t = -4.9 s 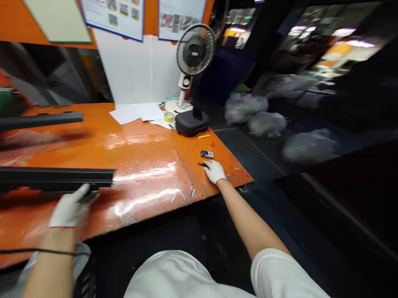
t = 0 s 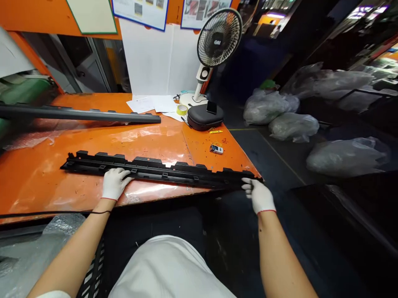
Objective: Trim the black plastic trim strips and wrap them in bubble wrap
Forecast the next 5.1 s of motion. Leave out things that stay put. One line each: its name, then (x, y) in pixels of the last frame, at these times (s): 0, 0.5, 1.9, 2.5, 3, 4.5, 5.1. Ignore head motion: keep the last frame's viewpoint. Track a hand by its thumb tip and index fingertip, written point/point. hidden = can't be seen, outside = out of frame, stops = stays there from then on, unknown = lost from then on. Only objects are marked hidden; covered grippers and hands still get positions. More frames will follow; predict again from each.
long black plastic trim strip: (159, 171) (151, 171) (160, 176) (160, 176) (160, 177) (172, 179) (172, 178)
utility knife: hidden (199, 199) (185, 204) (184, 202) (184, 202) (152, 195) (148, 183)
left hand: (131, 175)/(128, 173) (135, 177)/(132, 176) (142, 182)/(138, 180) (143, 183)/(139, 180) (143, 183)/(140, 180) (91, 168)/(84, 167) (93, 167)/(87, 165)
right hand: (238, 180)/(232, 183) (190, 186)/(191, 192) (177, 190)/(174, 194) (178, 189)/(177, 195) (175, 188)/(176, 197) (145, 188)/(143, 192) (147, 184)/(142, 182)

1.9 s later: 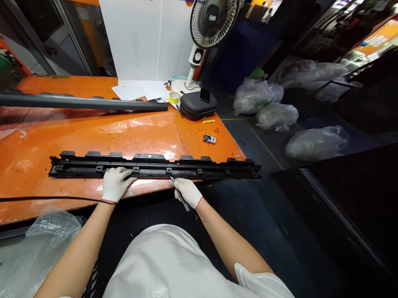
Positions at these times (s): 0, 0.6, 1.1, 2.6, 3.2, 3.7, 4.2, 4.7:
long black plastic trim strip: (154, 168) (154, 168) (154, 169) (166, 170) (166, 169) (166, 168) (167, 168) (186, 171)
utility knife: (180, 195) (180, 193) (179, 193) (147, 188) (142, 176) (140, 176) (141, 174) (147, 189)
left hand: (135, 175)/(131, 173) (137, 176)/(133, 173) (137, 177)/(133, 174) (76, 163)/(68, 163) (79, 162)/(72, 160) (82, 161)/(74, 160) (80, 162)/(74, 162) (99, 165)/(95, 166)
right hand: (172, 182)/(170, 186) (173, 180)/(172, 187) (170, 180)/(172, 188) (139, 181)/(138, 186) (141, 178)/(136, 176) (142, 177)/(137, 174) (141, 176)/(137, 173) (138, 179)/(137, 182)

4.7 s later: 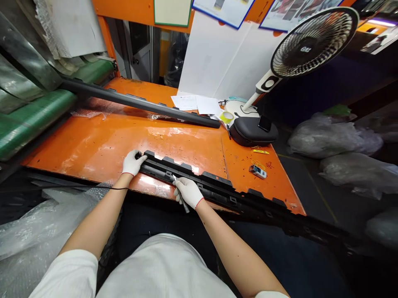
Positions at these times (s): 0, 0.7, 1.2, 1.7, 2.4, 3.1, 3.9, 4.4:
utility knife: (181, 195) (182, 207) (182, 204) (180, 186) (178, 186) (161, 199) (144, 191) (142, 188)
left hand: (146, 156)/(142, 156) (148, 159)/(145, 159) (149, 159)/(145, 160) (149, 160)/(145, 160) (149, 159)/(145, 160) (144, 165)/(146, 163) stops
right hand: (175, 182)/(173, 185) (176, 193)/(174, 197) (176, 191)/(174, 194) (183, 189)/(177, 183) (182, 188)/(177, 183) (154, 186)/(152, 189) (138, 181)/(136, 182) (131, 181)/(131, 186)

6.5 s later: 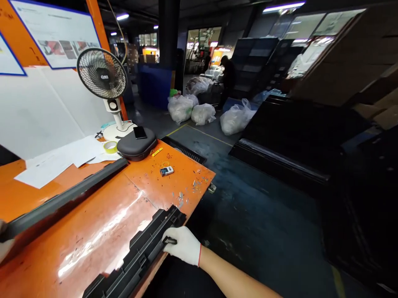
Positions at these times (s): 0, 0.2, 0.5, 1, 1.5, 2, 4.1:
long black plastic trim strip: (134, 261) (117, 292) outside outside outside outside outside
utility knife: (170, 241) (174, 244) (178, 253) (188, 225) (180, 190) (178, 191) (191, 200)
right hand: (165, 249)/(162, 246) (169, 253)/(165, 250) (172, 261)/(165, 254) (188, 224)/(181, 225) (179, 188)/(176, 191) (178, 190)/(176, 192) (155, 263)/(140, 242)

